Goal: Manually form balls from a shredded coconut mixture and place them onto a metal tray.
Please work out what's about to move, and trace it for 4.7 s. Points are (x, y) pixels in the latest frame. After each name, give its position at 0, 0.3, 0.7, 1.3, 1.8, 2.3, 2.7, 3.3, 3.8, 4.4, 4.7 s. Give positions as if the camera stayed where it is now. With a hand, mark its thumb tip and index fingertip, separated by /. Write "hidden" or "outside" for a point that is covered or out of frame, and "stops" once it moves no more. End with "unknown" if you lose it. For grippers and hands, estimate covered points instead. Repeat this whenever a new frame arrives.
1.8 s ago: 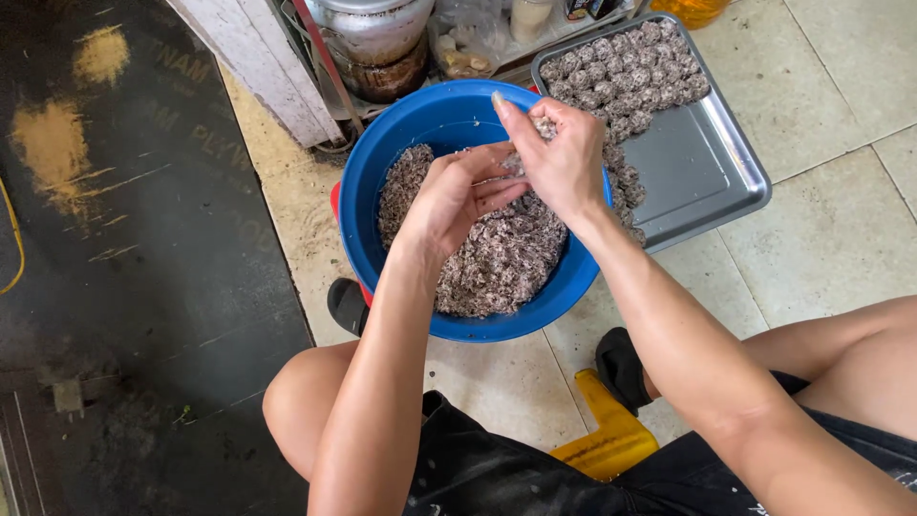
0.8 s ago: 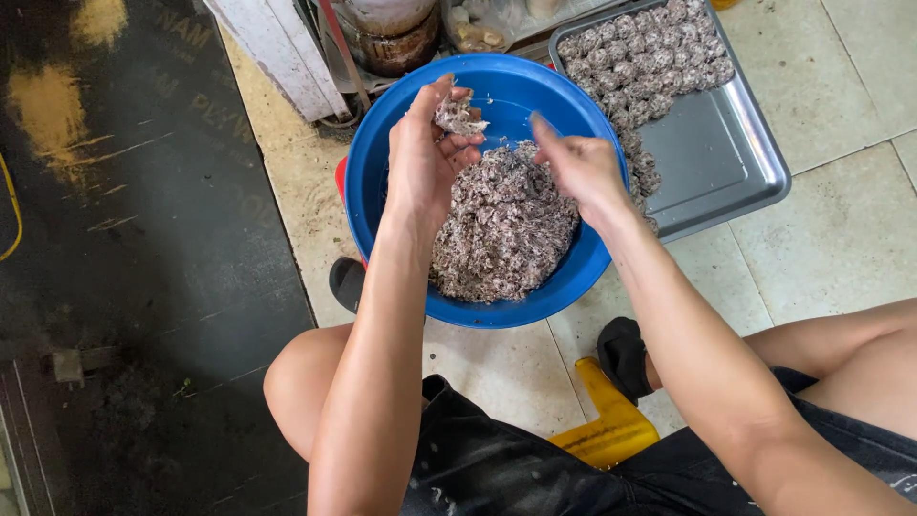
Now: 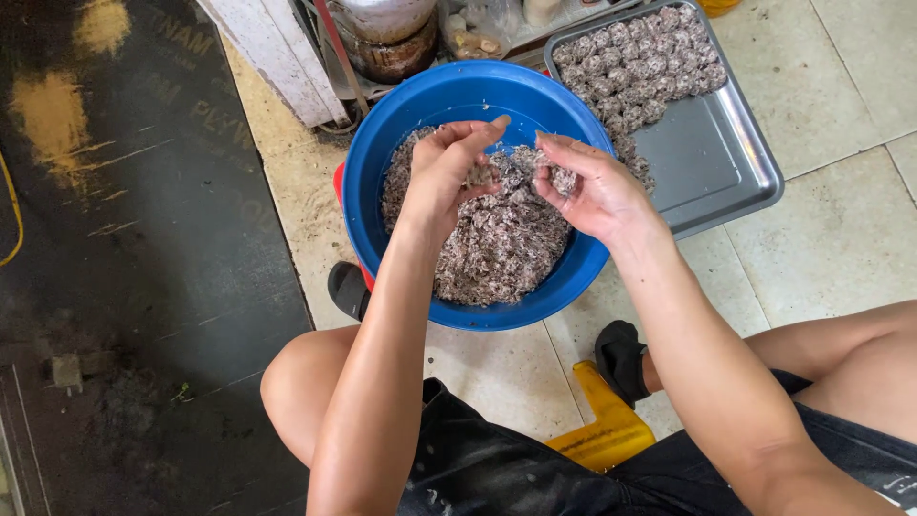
small clump of coconut mixture: (480, 173) (475, 167) (474, 160) (472, 158) (470, 157) (471, 156) (474, 158) (464, 159) (450, 158) stops
coconut ball: (560, 176) (561, 175) (531, 169) (543, 192) (549, 191) (679, 167) (663, 200) (654, 205) (643, 211) stops
left hand: (499, 123)/(491, 132) (491, 113)/(487, 123) (489, 103)/(486, 115) (487, 101)/(482, 114) (482, 98)/(480, 111) (487, 96)/(481, 108) (491, 101)/(487, 111) (473, 95)/(478, 109) (449, 92)/(462, 105) stops
right hand: (551, 147)/(540, 142) (543, 138)/(533, 129) (550, 131)/(522, 142) (540, 141)/(550, 177) (550, 143)/(540, 170) (682, 135)/(660, 147) (669, 175)/(657, 183) (617, 137)/(617, 122) (454, 196)/(478, 183) (458, 205)/(494, 170) (462, 227)/(480, 184)

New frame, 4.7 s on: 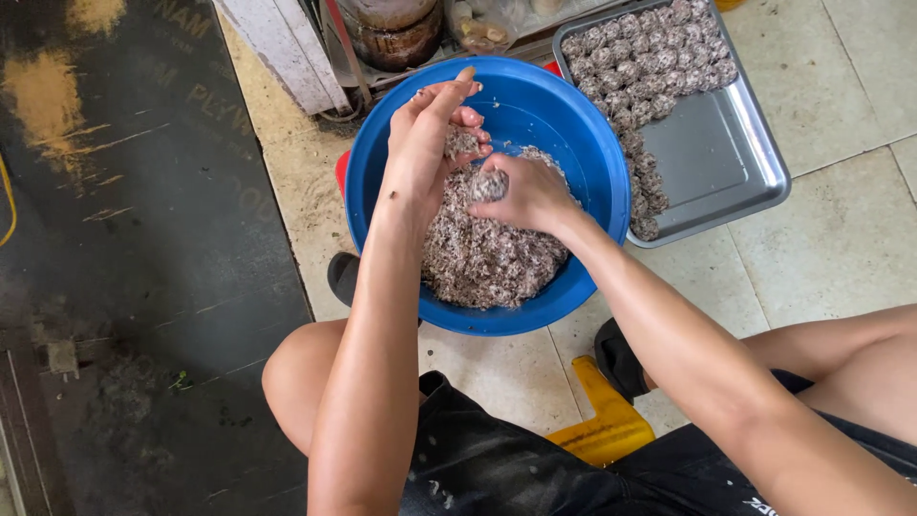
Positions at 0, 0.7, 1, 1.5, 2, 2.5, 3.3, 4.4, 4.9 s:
large lump of coconut mixture: (490, 185) (487, 210) (519, 165) (508, 131) (469, 113) (496, 134) (506, 147) (480, 124) (478, 123)
coconut ball: hidden hidden hidden hidden hidden hidden (552, 92) (531, 151) (552, 173)
left hand: (465, 74)/(474, 89) (462, 76)/(471, 91) (459, 73)/(467, 89) (475, 66)/(506, 93) (416, 72)/(454, 66) (473, 64)/(521, 92) (500, 97)/(523, 98) (456, 76)/(475, 77) (449, 73)/(468, 72)
right hand: (470, 215)/(489, 172) (492, 244)/(490, 188) (505, 205)/(517, 152) (510, 162)/(508, 94) (542, 132)/(534, 123) (499, 71)/(514, 83) (507, 58)/(523, 92) (553, 121)/(534, 115) (560, 113)/(567, 162)

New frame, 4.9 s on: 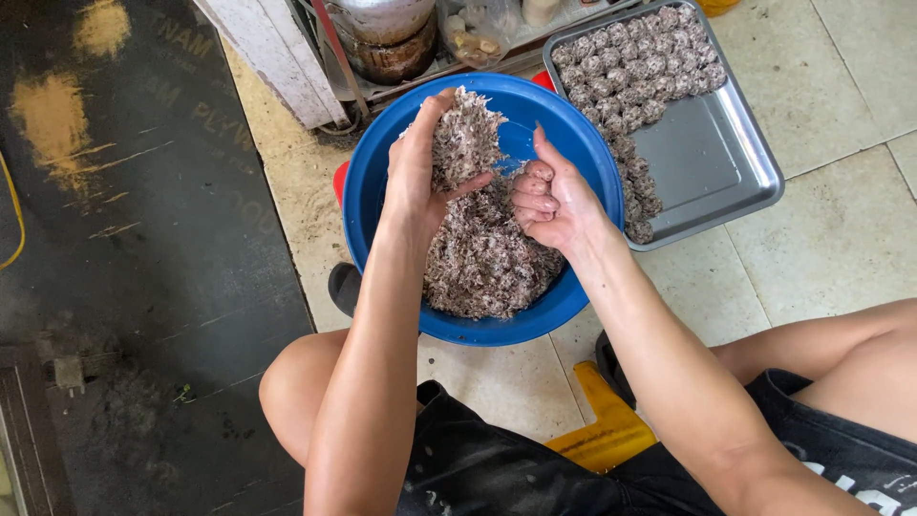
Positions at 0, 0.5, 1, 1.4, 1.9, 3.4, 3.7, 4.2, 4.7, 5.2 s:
large lump of coconut mixture: (464, 140) (460, 140) (463, 131) (478, 136) (478, 137) (504, 176) (502, 166) (469, 157) (479, 161) (478, 166)
coconut ball: (540, 186) (550, 180) (655, 175) (662, 209) (654, 232) stops
coconut ball: hidden hidden hidden hidden hidden hidden hidden (530, 71) (510, 121) (574, 96)
left hand: (434, 94)/(454, 92) (431, 95)/(453, 91) (428, 88)/(453, 81) (456, 88)/(477, 86) (459, 89)/(472, 80) (476, 103)/(509, 115) (472, 105)/(507, 116) (433, 118)/(464, 117) (506, 147)/(506, 135) (486, 140)/(495, 137)
right hand: (546, 128)/(555, 175) (560, 136)/(547, 167) (670, 133)/(649, 158) (661, 199)/(653, 197) (665, 204)/(663, 187) (462, 99)/(498, 107) (454, 86)/(489, 100) (535, 22)/(501, 72) (495, 83)/(492, 109) (564, 42)/(564, 81)

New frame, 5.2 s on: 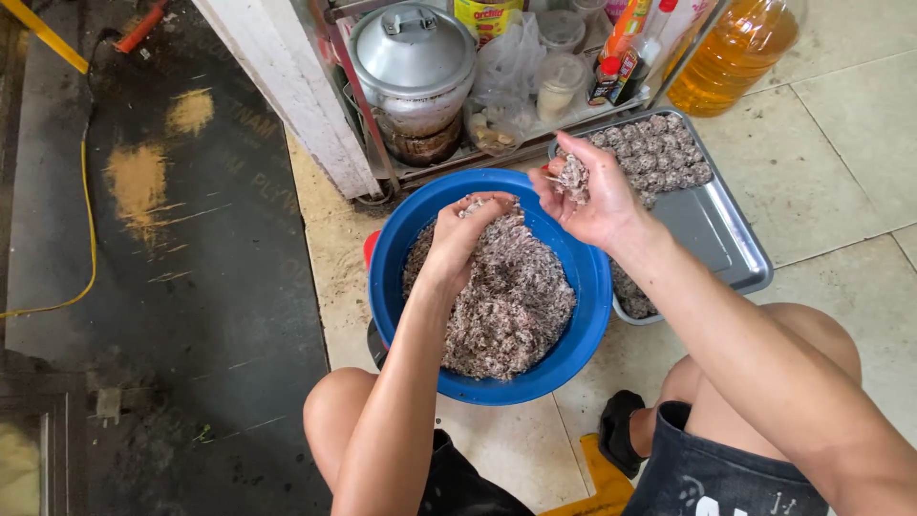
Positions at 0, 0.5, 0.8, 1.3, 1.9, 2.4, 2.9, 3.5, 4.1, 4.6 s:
large lump of coconut mixture: (494, 225) (460, 207) (449, 199) (459, 195) (472, 196) (474, 199) (486, 196) (477, 206) (481, 218) (481, 212)
coconut ball: (572, 173) (524, 231) (537, 247) (532, 235) (661, 204) (659, 192) stops
coconut ball: hidden hidden hidden hidden hidden hidden hidden hidden (493, 182) (517, 171)
left hand: (501, 205)/(509, 202) (437, 170)/(459, 167) (425, 161)/(446, 158) (434, 157)/(456, 156) (451, 157)/(470, 158) (459, 159)/(473, 160) (464, 163)/(483, 160) (443, 172)/(480, 184) (454, 184)/(488, 194) (446, 161)/(487, 187)
right hand: (567, 132)/(566, 161) (544, 196)/(512, 210) (542, 212)/(526, 230) (541, 209)/(520, 221) (661, 178)/(651, 193) (661, 189)/(660, 181) (551, 181)/(527, 178) (488, 165)/(485, 162) (456, 168)/(479, 182) (486, 157)/(480, 158)

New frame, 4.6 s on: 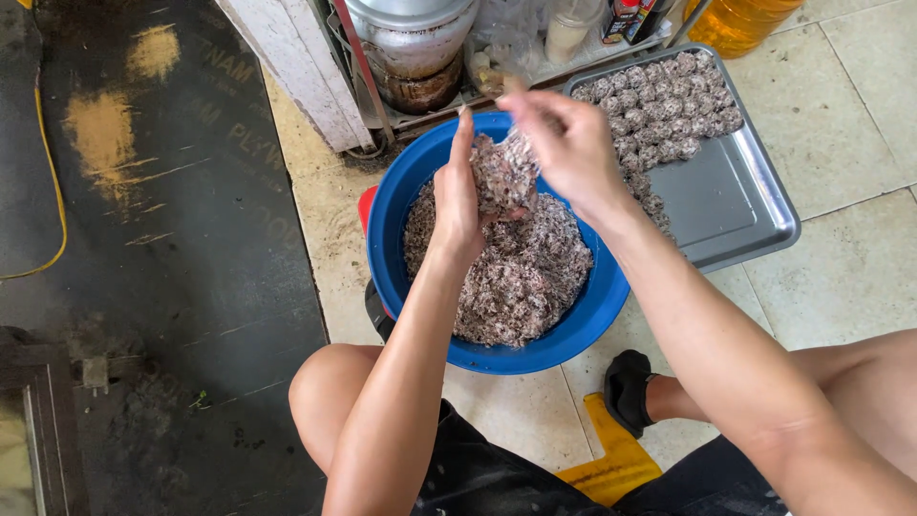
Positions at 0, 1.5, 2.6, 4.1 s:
large lump of coconut mixture: (503, 175) (479, 162) (486, 155) (487, 158)
coconut ball: (550, 126) (580, 183) (731, 150) (706, 134)
left hand: (464, 115)/(508, 145) (448, 108)/(451, 88) (459, 101)/(472, 84) (459, 121)/(478, 133)
right hand: (517, 109)/(505, 110) (584, 158)/(563, 172) (743, 139)/(722, 139) (517, 108)/(517, 167)

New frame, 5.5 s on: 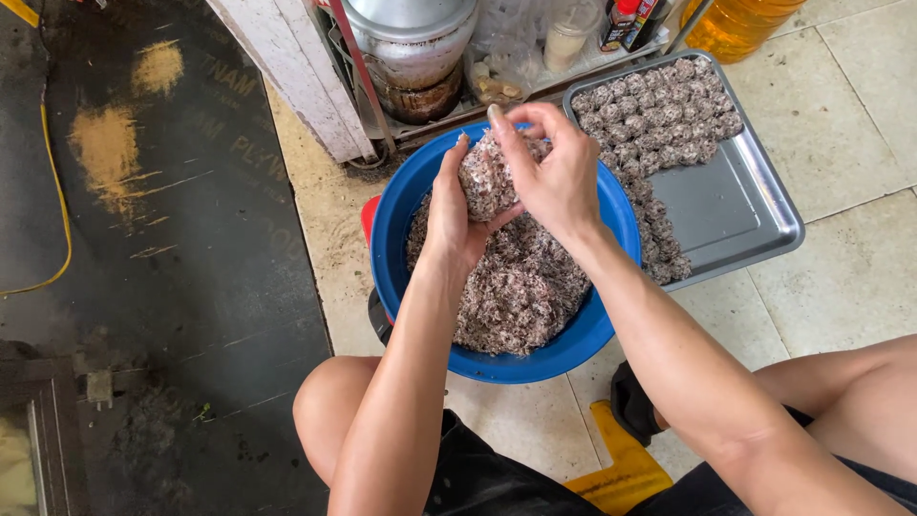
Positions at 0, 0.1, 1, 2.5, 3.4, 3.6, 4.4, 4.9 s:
large lump of coconut mixture: (491, 175) (492, 177) (493, 170) (462, 158) (467, 152) (476, 151) (485, 155) (493, 163)
coconut ball: hidden (535, 148) (532, 167) (554, 213) (553, 191) (577, 203) (705, 151) hidden
left hand: (461, 140)/(501, 141) (463, 140)/(501, 144) (519, 180)/(510, 159) (476, 143)/(478, 138) (481, 130)/(482, 121) (491, 124)/(488, 121) (494, 130)/(494, 129) (477, 111)/(504, 133)
right hand: (494, 124)/(503, 131) (492, 120)/(502, 135) (529, 132)/(507, 141) (556, 163)/(557, 202) (564, 167)/(543, 177) (583, 161)/(575, 187) (713, 140)/(712, 133) (721, 131)/(721, 119)

